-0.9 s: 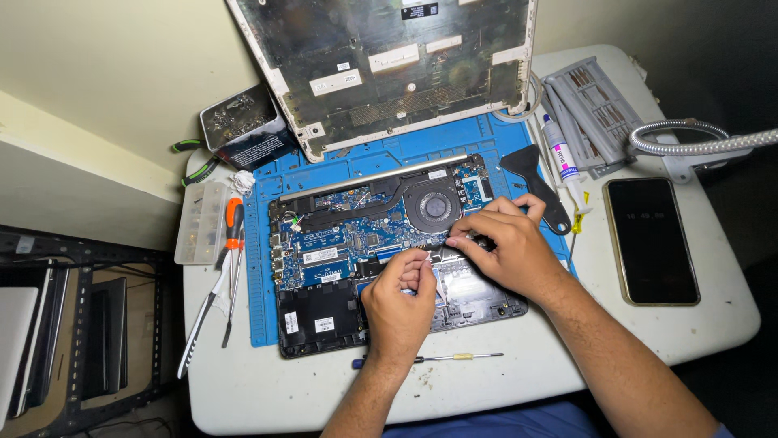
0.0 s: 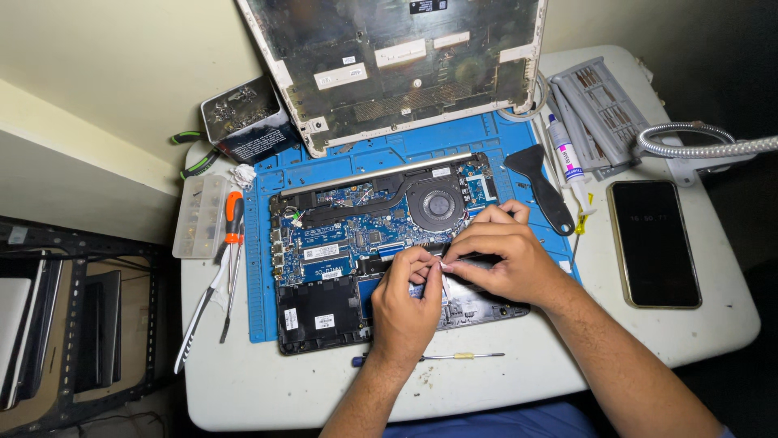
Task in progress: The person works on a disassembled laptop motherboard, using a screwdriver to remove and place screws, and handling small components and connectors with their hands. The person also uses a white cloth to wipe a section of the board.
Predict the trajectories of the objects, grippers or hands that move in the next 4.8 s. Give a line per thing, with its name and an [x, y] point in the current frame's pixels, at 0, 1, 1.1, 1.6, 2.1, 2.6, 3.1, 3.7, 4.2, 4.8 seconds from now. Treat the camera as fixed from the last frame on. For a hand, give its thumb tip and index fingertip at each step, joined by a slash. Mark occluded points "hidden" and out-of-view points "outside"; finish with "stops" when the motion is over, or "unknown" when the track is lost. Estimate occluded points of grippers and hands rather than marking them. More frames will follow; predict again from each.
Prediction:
thin white ribbon cable: [440, 273] [441, 269] [439, 271] [438, 273] [442, 270] [450, 253] stops
left hand: [434, 267]/[429, 259] [428, 269]/[431, 261] [427, 270]/[430, 264] [429, 271]/[432, 264] [433, 263]/[437, 255] [437, 254]/[443, 247] [442, 253]/[446, 244] stops
right hand: [443, 268]/[446, 265] [442, 240]/[454, 237] [441, 238]/[449, 238] [438, 236]/[445, 238] [441, 229]/[445, 229] [464, 229]/[465, 230] [465, 233]/[468, 235] stops

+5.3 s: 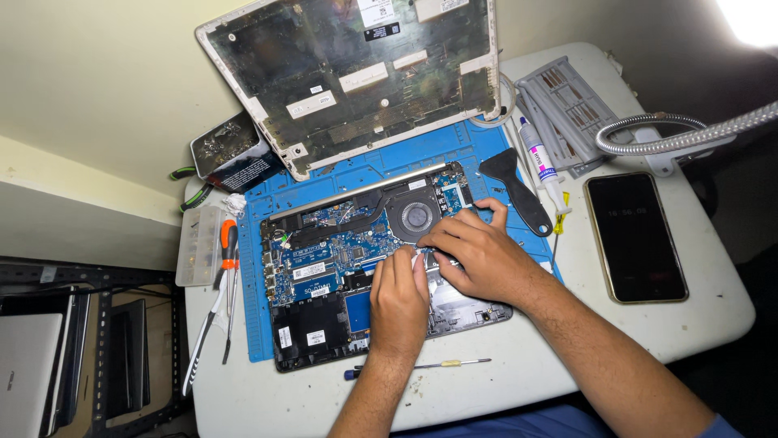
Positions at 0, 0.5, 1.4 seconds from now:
thin white ribbon cable: [424, 260] [423, 263] [415, 279]
left hand: [419, 257]/[415, 252] [417, 256]/[412, 243] [339, 296]/[333, 289]
right hand: [437, 253]/[427, 247] [435, 252]/[428, 251] [424, 241]/[415, 231]

